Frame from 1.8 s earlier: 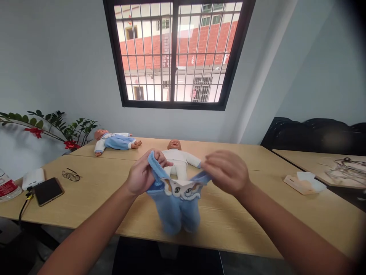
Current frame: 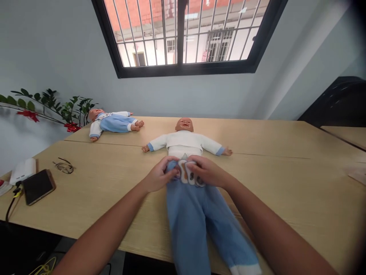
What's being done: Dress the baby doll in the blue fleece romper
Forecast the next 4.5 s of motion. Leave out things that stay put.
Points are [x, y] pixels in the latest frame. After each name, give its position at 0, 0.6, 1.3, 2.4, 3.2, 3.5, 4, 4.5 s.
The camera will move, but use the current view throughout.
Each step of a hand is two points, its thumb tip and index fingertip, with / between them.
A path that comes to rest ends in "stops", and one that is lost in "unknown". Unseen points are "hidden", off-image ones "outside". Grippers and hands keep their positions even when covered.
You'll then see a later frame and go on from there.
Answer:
blue fleece romper: [193, 202] [192, 200] [193, 197] [193, 202] [203, 226] [196, 214] [197, 216] [190, 206]
left hand: [178, 171]/[180, 161] [179, 172]/[185, 173] [175, 194]/[188, 189] [177, 201]/[183, 192] [200, 255]/[204, 245] [183, 221]/[188, 214] [182, 202]/[183, 210] [172, 179]/[176, 172]
right hand: [186, 164]/[188, 170] [188, 182]/[189, 185] [189, 177]/[185, 177] [192, 162]/[185, 177] [176, 173]/[181, 178] [183, 162]/[196, 170] [191, 148]/[191, 160] [178, 177]/[179, 163]

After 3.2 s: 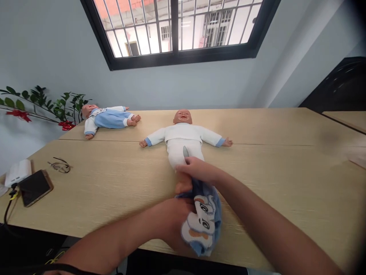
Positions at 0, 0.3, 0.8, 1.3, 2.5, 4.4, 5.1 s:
blue fleece romper: [205, 218] [197, 207] [198, 209] [191, 200] [180, 190] [192, 147] [197, 143]
left hand: [203, 246]/[207, 236] [185, 214]/[189, 207] [182, 196]/[184, 204] [172, 173]/[175, 166] [173, 166]/[170, 154] [163, 186]/[168, 164] [159, 176]/[161, 163]
right hand: [175, 166]/[181, 171] [182, 154]/[196, 163] [190, 140]/[190, 152] [178, 171]/[178, 156] unknown

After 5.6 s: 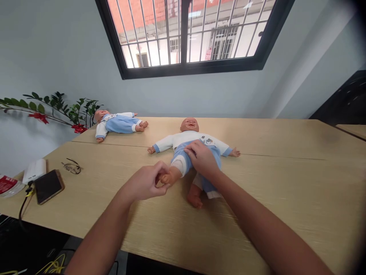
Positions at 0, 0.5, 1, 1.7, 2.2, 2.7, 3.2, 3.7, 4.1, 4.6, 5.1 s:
blue fleece romper: [199, 154] [196, 155] [196, 155] [196, 154] [196, 157] [194, 163] [194, 167] [194, 163] [194, 163] [194, 169] [186, 171]
left hand: [167, 185]/[165, 176] [168, 187]/[165, 178] [166, 168]/[161, 169] [166, 165]/[164, 168] [172, 186]/[165, 179] [173, 192]/[168, 195] [185, 154]/[185, 148] [172, 136]/[172, 134] [185, 147]/[178, 144] [195, 155]/[196, 153] [186, 157]/[193, 148]
right hand: [186, 149]/[185, 152] [175, 168]/[178, 175] [182, 168]/[184, 174] [184, 164]/[185, 166] [182, 175]/[188, 182] [203, 144]/[203, 144] [196, 153]/[194, 151] [204, 151]/[203, 154] [200, 154]/[198, 150] [201, 153]/[202, 157] [195, 169]/[190, 163]

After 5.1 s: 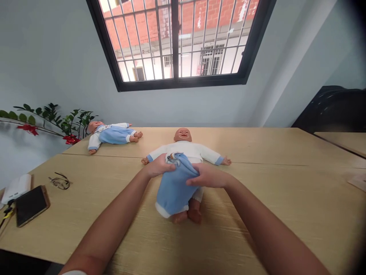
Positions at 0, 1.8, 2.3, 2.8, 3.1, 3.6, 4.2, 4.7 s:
blue fleece romper: [177, 182] [183, 175] [193, 200] [196, 208] [197, 199] [204, 191] [206, 185] [201, 182]
baby doll in white top: [184, 151] hidden [185, 156] [187, 157] stops
left hand: [177, 167]/[184, 158] [187, 172]/[190, 165] [185, 218]/[181, 209] [190, 207]/[191, 208] [193, 194]/[204, 183] [204, 192]/[199, 188] [210, 195]/[205, 184] [204, 187]/[203, 180]

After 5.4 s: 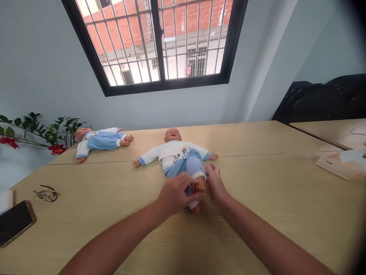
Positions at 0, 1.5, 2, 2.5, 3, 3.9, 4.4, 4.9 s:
blue fleece romper: hidden [185, 174] [184, 177] [182, 178] [184, 177] [176, 183] [170, 186] [167, 187]
baby doll in white top: [176, 154] [176, 158] [176, 159] [175, 159] [175, 160] [180, 166] [173, 163] [172, 164]
left hand: [204, 195]/[199, 186] [154, 159]/[153, 159] [164, 171]/[162, 168] [159, 169]/[164, 171] [169, 192]/[167, 189] unknown

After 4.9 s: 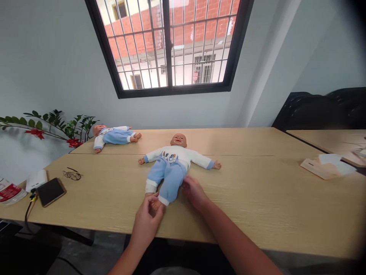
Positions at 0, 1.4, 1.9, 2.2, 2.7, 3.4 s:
blue fleece romper: [169, 172] [163, 173] [161, 174] [161, 177] [164, 179] [163, 181]
baby doll in white top: [174, 157] [170, 163] [170, 163] [170, 165] [171, 167] [172, 167]
left hand: [162, 205]/[158, 199] [120, 193]/[118, 192] [120, 192]/[118, 191] [112, 188]/[112, 189] [126, 199]/[125, 198] [145, 217]/[145, 208]
right hand: [182, 177]/[181, 179] [190, 170]/[190, 175] [179, 176]/[182, 180] [183, 174]/[186, 178] [186, 175]/[187, 173] [164, 207]/[163, 200]

